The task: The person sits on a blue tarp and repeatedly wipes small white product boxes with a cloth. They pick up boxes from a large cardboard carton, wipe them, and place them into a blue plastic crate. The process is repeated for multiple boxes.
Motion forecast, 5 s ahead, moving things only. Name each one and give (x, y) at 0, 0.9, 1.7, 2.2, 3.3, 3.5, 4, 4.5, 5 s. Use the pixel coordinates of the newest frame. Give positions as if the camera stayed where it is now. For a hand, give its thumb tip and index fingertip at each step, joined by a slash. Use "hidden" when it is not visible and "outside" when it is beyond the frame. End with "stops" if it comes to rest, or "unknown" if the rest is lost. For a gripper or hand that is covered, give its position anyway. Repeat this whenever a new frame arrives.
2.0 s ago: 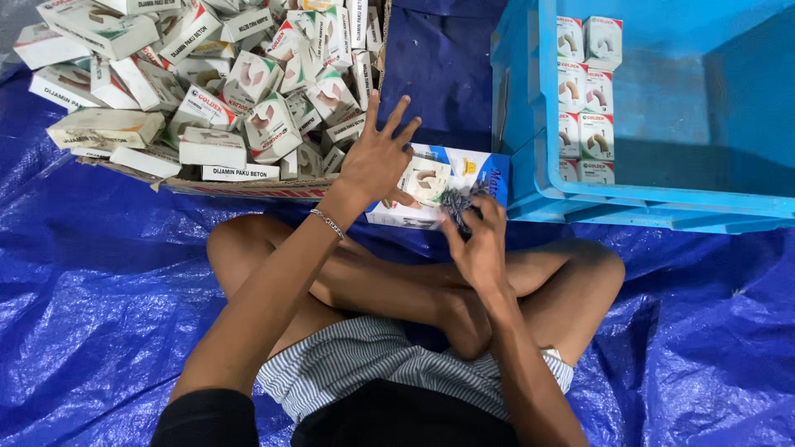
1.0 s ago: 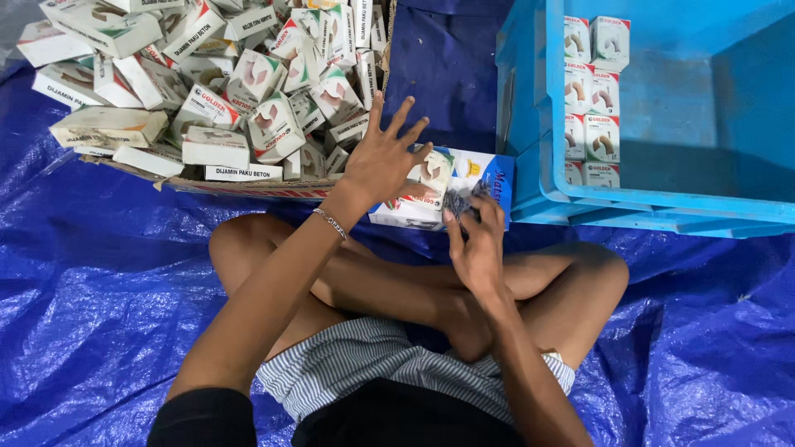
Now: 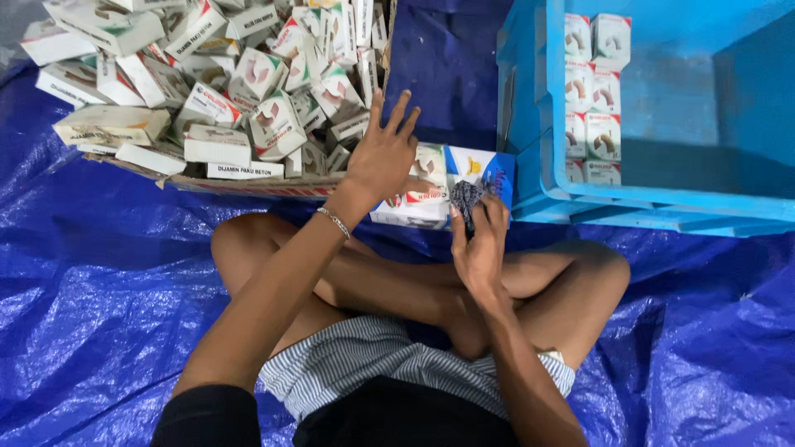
dark grey wiping cloth: (466, 196) (462, 202) (484, 168) (473, 175) (432, 178) (444, 201) (444, 187) (437, 188) (441, 168)
small white Golden product box: (425, 174) (427, 179) (443, 190) (439, 199) (429, 185) (431, 182) (429, 178) (431, 176) (428, 186)
left hand: (436, 191)/(409, 144) (426, 208)/(412, 156) (430, 171)/(440, 155) (424, 235)/(444, 161) (415, 216)/(419, 150) (411, 213)/(422, 154) (417, 210)/(417, 152) (417, 206)/(420, 151) (421, 214)/(419, 151)
right hand: (454, 211)/(468, 212) (447, 215)/(458, 219) (473, 171)/(481, 164) (457, 179)/(467, 154) (415, 192)/(418, 177) (426, 215)/(427, 201) (418, 211)/(419, 200) (413, 202)/(414, 192) (419, 184)/(422, 175)

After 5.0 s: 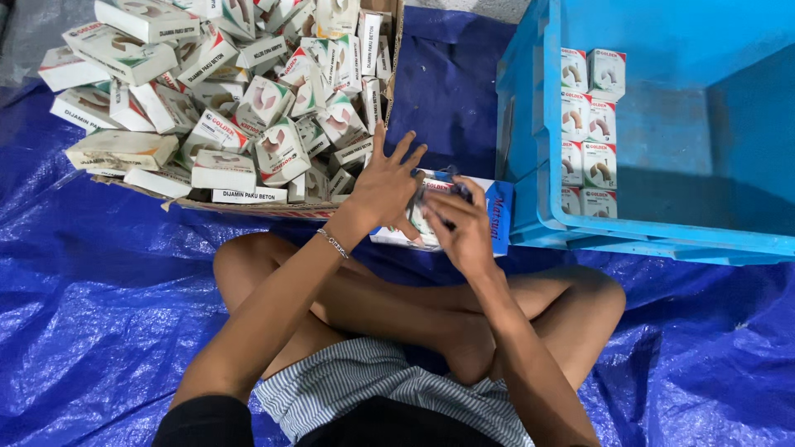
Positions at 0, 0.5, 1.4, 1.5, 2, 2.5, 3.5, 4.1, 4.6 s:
dark grey wiping cloth: (441, 195) (451, 188) (448, 220) (457, 216) (462, 222) (468, 187) (463, 226) stops
small white Golden product box: (429, 211) (429, 212) (434, 206) (434, 205) (435, 206) (432, 203) (466, 174) (602, 141) (622, 122)
left hand: (421, 238)/(420, 176) (423, 240)/(422, 177) (424, 239)/(423, 176) (424, 240)/(422, 177) (427, 239)/(422, 176) (424, 238)/(425, 173) (449, 221)/(454, 138) (579, 178)/(597, 99) (596, 151)/(613, 91)
right hand: (419, 210)/(422, 201) (427, 197)/(431, 192) (435, 231)/(437, 221) (443, 216)/(449, 206) (453, 219)/(471, 225) (459, 185)/(474, 182) (456, 232)/(501, 142) (628, 176)/(657, 95) (650, 141)/(663, 84)

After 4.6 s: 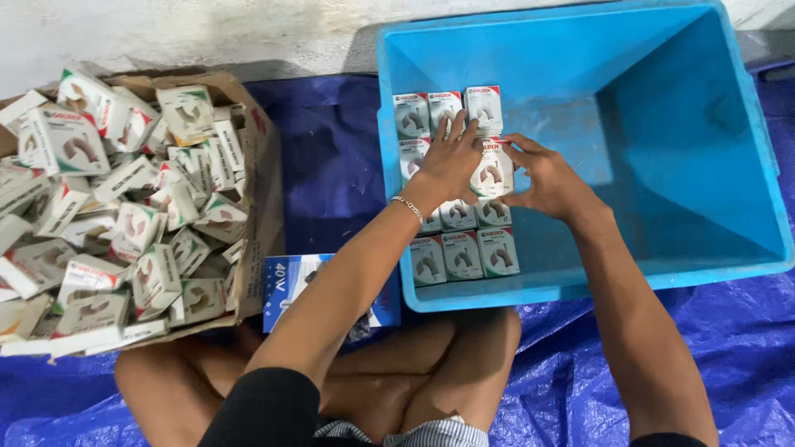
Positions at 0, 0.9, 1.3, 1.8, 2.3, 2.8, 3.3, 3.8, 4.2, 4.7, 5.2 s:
small white Golden product box: (491, 170) (486, 159) stops
small white Golden product box: hidden hidden hidden hidden hidden hidden hidden hidden (225, 121) (194, 172) (209, 201)
stained white box with green and yellow corners: (186, 114) (186, 114) (186, 114) (186, 114) (186, 114) (186, 114) (193, 104) (208, 111) (194, 122) (148, 151) (177, 187)
left hand: (472, 204)/(475, 142) (476, 176)/(470, 149) (476, 177)/(472, 149) (473, 180)/(472, 168) (381, 216)/(376, 210) (245, 202)/(238, 192) (196, 129)/(181, 118) (211, 118)/(196, 108) (202, 128)/(183, 146) (174, 166)/(168, 160) (201, 200)/(183, 196)
right hand: (502, 201)/(502, 144) (495, 184)/(489, 152) (491, 185)/(489, 155) (479, 194)/(483, 175) (371, 234)/(375, 226) (246, 200)/(234, 198) (217, 127)/(229, 84) (226, 142)/(247, 138) (205, 180)/(222, 132) (187, 192)/(187, 149) (202, 225)/(220, 203)

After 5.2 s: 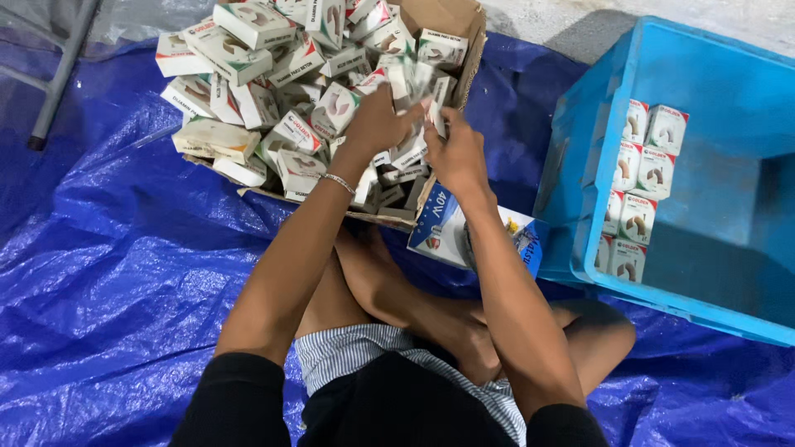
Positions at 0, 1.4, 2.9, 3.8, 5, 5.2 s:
dark grey wiping cloth: hidden (512, 221) (465, 231) (487, 209) (467, 233) (493, 243)
small white Golden product box: (439, 106) (472, 225) (475, 221) (469, 233) (482, 226) (474, 229)
stained white box with green and yellow corners: (405, 83) (393, 112) stops
left hand: (430, 102)/(392, 94) (456, 253)/(472, 194) (454, 250)/(463, 199) (456, 250)/(463, 201) (459, 257)/(468, 198) (459, 259)/(471, 202)
right hand: (428, 124)/(438, 112) (516, 240)/(523, 216) (457, 244)/(461, 228) (475, 227)/(487, 211) (458, 243)/(462, 233) (483, 254)/(497, 241)

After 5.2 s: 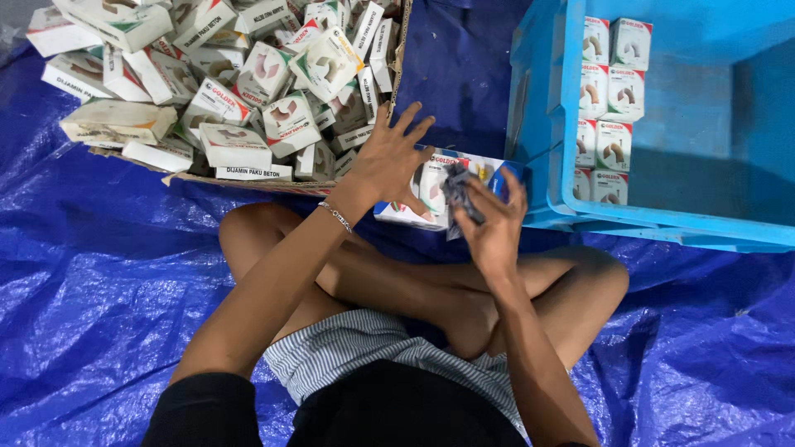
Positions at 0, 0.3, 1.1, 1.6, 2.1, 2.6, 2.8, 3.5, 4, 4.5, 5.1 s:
dark grey wiping cloth: (461, 194) (431, 179) (463, 195) (472, 210) (477, 167) (480, 181) (476, 170) (479, 166) (475, 227) (482, 188) (482, 189)
left hand: (428, 218)/(431, 154) (428, 214)/(415, 160) (431, 220)/(431, 152) (430, 221)/(430, 152) (430, 219)/(431, 152) (431, 218)/(431, 154) (431, 219)/(430, 152) (431, 220)/(430, 153) (431, 218)/(429, 153) (430, 219)/(429, 154) (440, 211)/(406, 166)
right hand: (453, 208)/(465, 190) (422, 192)/(430, 180) (455, 197)/(471, 194) (472, 206)/(475, 205) (488, 160)/(489, 147) (483, 182)/(486, 168) (488, 161)/(484, 150) (472, 158)/(479, 147) (462, 208)/(472, 198) (468, 173)/(479, 164) (478, 174)/(492, 165)

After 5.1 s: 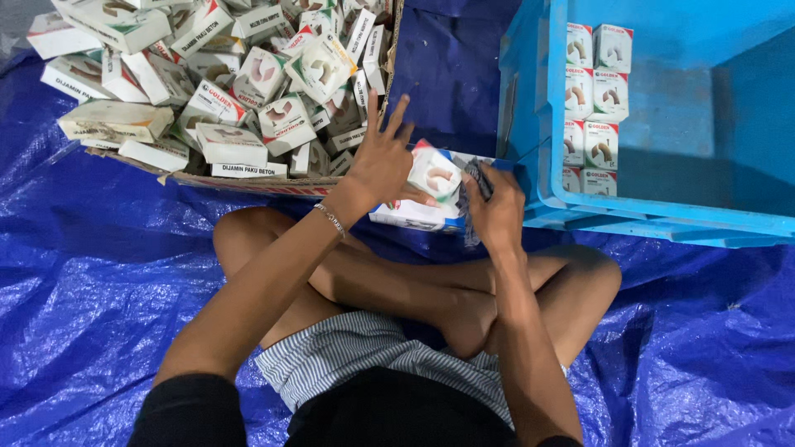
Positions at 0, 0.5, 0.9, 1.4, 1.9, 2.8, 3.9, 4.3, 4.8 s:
dark grey wiping cloth: (475, 186) (470, 182) (456, 231) (466, 194) (469, 199) (469, 196) (469, 172) (457, 235) (467, 186)
left hand: (435, 208)/(400, 166) (432, 209)/(423, 158) (432, 207)/(424, 160) (432, 208)/(425, 159) (430, 210)/(425, 160) (453, 196)/(417, 176) (434, 220)/(430, 152) stops
right hand: (471, 171)/(484, 163) (468, 163)/(479, 157) (459, 212)/(472, 204) (467, 167)/(477, 163) (463, 178)/(472, 171) (466, 175)/(476, 170) (466, 156)/(472, 149) (454, 215)/(463, 206) (461, 166)/(468, 161)

